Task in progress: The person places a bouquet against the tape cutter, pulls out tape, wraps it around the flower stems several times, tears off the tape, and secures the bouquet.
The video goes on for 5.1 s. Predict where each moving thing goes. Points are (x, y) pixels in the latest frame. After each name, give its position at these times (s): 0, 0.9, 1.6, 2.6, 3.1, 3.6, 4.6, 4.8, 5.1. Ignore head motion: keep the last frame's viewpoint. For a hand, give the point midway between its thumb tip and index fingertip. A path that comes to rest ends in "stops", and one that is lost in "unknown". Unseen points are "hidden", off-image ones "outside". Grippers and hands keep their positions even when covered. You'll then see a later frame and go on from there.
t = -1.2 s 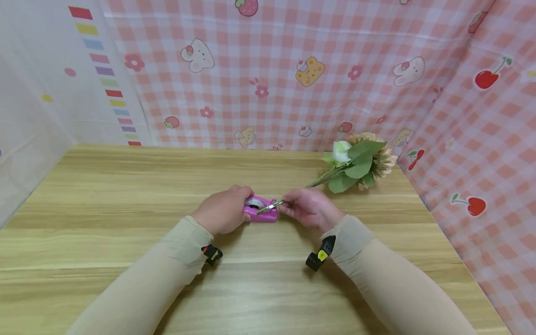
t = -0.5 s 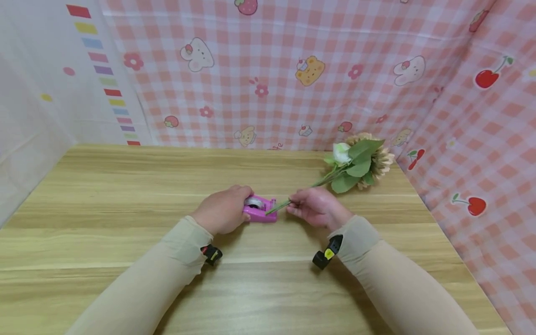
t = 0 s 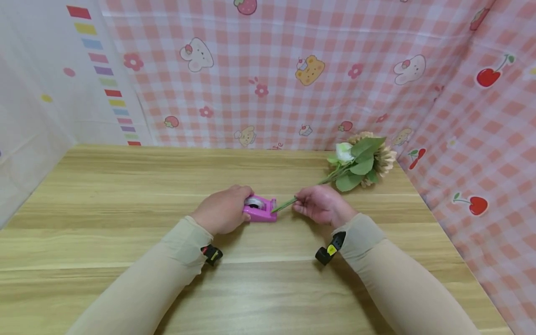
artificial flower bouquet: (343, 170) (340, 169) (327, 168) stops
right hand: (293, 194) (294, 195) (277, 206) (282, 206) stops

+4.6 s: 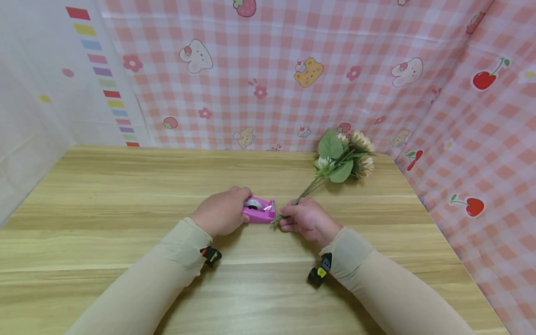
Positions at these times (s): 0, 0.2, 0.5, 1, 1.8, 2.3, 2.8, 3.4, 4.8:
artificial flower bouquet: (328, 170) (328, 170) (328, 170) (328, 170) (326, 170) (332, 170) (341, 159) (336, 147) (310, 168)
right hand: (280, 209) (280, 209) (280, 210) (280, 210) (282, 211) (285, 207) (291, 201) (293, 209) (297, 237)

